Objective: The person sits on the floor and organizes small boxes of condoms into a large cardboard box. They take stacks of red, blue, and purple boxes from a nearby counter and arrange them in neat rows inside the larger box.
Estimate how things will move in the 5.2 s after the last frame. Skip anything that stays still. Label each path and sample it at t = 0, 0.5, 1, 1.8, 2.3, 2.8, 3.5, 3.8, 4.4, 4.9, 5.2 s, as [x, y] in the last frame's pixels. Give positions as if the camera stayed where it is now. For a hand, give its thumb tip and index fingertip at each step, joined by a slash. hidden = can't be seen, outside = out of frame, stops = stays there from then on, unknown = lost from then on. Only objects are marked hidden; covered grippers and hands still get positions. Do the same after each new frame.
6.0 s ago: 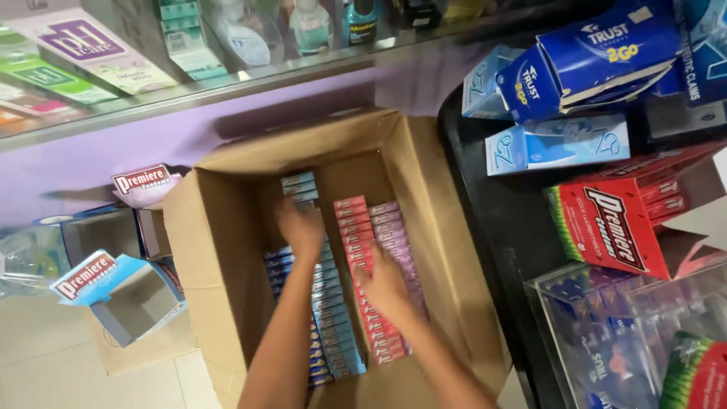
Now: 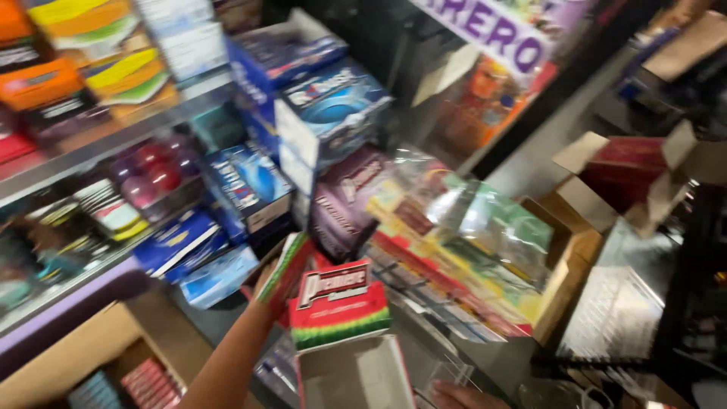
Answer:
stack of red condom packs: hidden hidden hidden outside outside [180, 406] [134, 358] [133, 360] [139, 357] [141, 355] [153, 350]
left hand: [311, 250]/[314, 248] [300, 260]/[303, 256] [300, 252]/[288, 243] outside outside outside [213, 388]/[188, 377] [182, 372]/[159, 366] [200, 367]/[180, 361] [215, 370]/[197, 357] [187, 375]/[164, 366]

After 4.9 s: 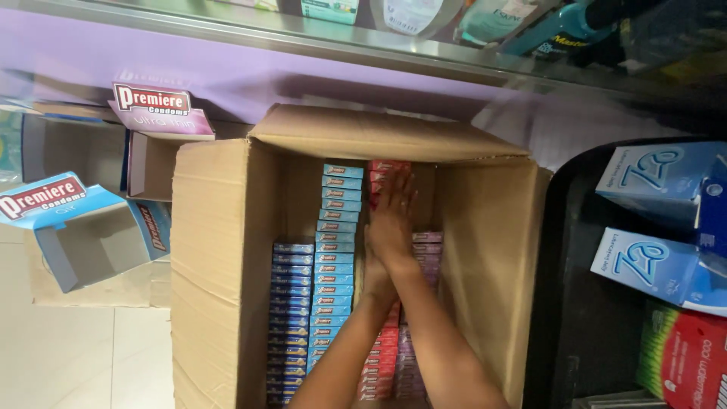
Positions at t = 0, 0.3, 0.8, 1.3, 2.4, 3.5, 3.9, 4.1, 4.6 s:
red Premiere watermelon display box: [689, 358] [689, 358] [689, 358] [689, 358] [689, 358] [637, 379] [577, 380] [501, 378] outside
stack of red condom packs: [387, 182] [389, 182] [391, 193] [385, 186] [415, 192] stops
left hand: [411, 260]/[405, 228] [400, 249]/[388, 214] [398, 229]/[383, 194] [402, 221]/[394, 180] [411, 245]/[399, 198] outside/[687, 391] outside outside outside
right hand: [368, 205]/[396, 169] [396, 203]/[414, 180] [416, 203]/[421, 188] [405, 190]/[396, 184] [438, 274]/[446, 246] outside outside outside outside

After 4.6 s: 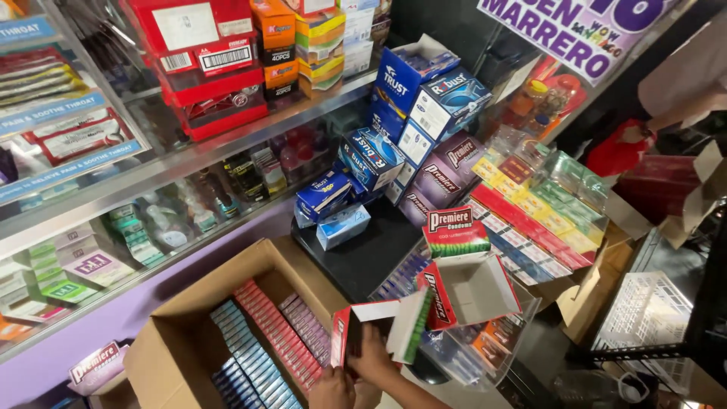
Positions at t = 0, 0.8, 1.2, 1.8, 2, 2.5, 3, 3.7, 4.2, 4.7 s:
red Premiere watermelon display box: [373, 333] [401, 345] [405, 348] [369, 394] [352, 403] outside [279, 406] [309, 395] [312, 405] outside
stack of red condom packs: hidden [379, 380] [379, 382] [364, 381] [359, 380] [340, 378] outside outside [304, 367] [257, 312]
left hand: [346, 375]/[341, 375] [357, 379]/[355, 380] [361, 382]/[359, 386] [300, 391]/[324, 384] outside/[311, 394] outside/[259, 403] outside [286, 407]/[271, 374] [285, 394]/[283, 388] outside
right hand: [347, 361]/[364, 319] [366, 367]/[395, 339] [368, 364]/[390, 341] outside/[366, 371] outside/[346, 385] [332, 392]/[330, 358] outside/[284, 400] outside/[326, 369] [321, 396]/[293, 345] [277, 340]/[237, 310]

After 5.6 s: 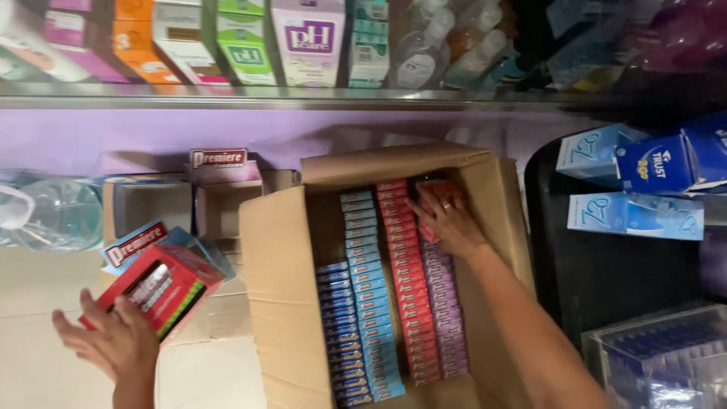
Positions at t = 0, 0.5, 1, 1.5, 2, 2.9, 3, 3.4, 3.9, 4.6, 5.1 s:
stack of red condom packs: [437, 208] [421, 199] [422, 200] stops
left hand: [122, 301]/[87, 300] [224, 326]/[184, 318] [329, 304]/[296, 278] [332, 302]/[301, 275] [335, 303]/[302, 275] [414, 354]/[402, 323] [476, 404]/[469, 380] outside outside outside outside
right hand: [435, 236]/[408, 202] [405, 219]/[397, 185] [407, 222]/[410, 194] [381, 225]/[381, 197] [383, 263]/[391, 232] outside outside outside outside outside outside

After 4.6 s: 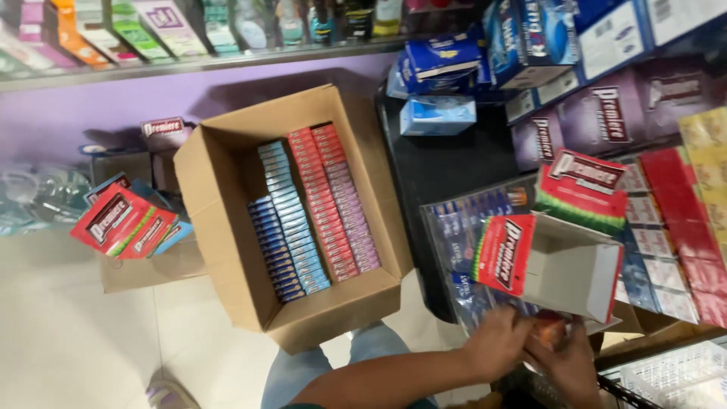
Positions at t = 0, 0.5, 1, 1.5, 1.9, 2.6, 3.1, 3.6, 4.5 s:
stack of orange and brown condom packs: [546, 334] [360, 279] [276, 231] [269, 194] [254, 170] [268, 188] [264, 188] [269, 194] [255, 186]
left hand: [521, 357]/[525, 322] [354, 315]/[338, 253] [273, 242]/[255, 211] [244, 226]/[221, 198] [243, 224]/[221, 192] [237, 223]/[218, 190] [235, 221]/[216, 189] [232, 221]/[213, 187] [231, 217]/[215, 189]
right hand: [526, 345]/[564, 316] [361, 275]/[362, 262] [267, 232]/[277, 227] [274, 206]/[273, 181] [259, 179]/[257, 156] [263, 196]/[262, 191] [260, 199]/[261, 192] [266, 202]/[269, 199] [255, 189]/[254, 184]

